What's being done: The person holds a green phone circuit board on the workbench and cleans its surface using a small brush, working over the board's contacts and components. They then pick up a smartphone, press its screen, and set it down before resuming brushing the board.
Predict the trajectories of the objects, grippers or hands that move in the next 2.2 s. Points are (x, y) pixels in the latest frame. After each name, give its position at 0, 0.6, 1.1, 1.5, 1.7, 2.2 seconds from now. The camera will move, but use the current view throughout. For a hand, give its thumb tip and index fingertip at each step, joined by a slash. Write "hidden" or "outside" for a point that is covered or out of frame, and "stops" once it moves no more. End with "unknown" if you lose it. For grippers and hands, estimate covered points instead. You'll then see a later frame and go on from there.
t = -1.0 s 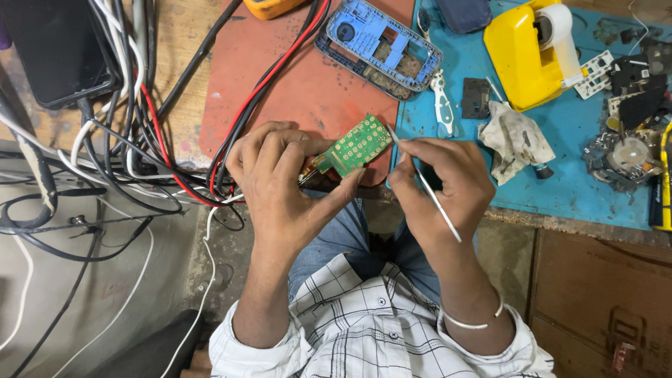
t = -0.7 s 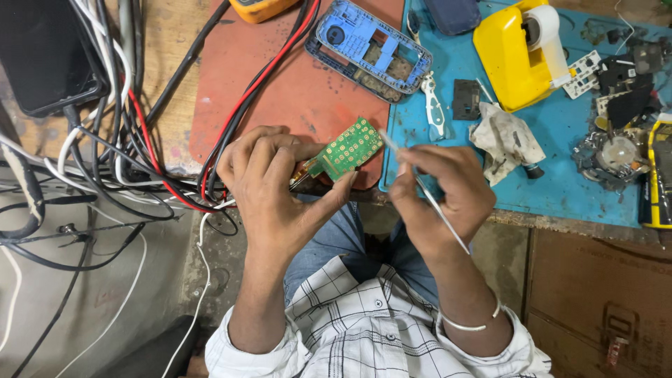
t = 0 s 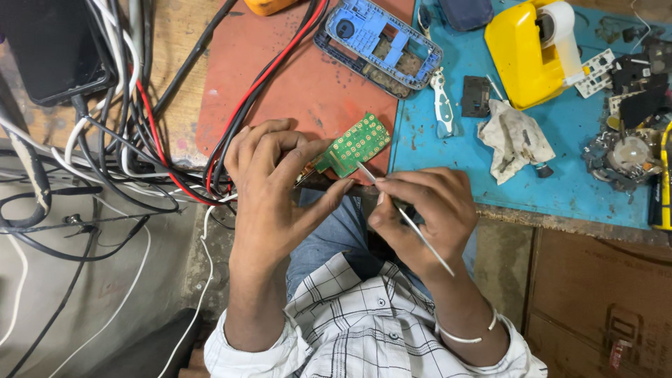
thin silver metal tool: (405, 218) (400, 221) (410, 222) (406, 226) (430, 213) (482, 140)
right hand: (376, 201)/(385, 184) (379, 200)/(385, 182) (374, 209)/(386, 189) (369, 218)/(380, 199) (409, 191)/(422, 175) (452, 161)/(483, 134)

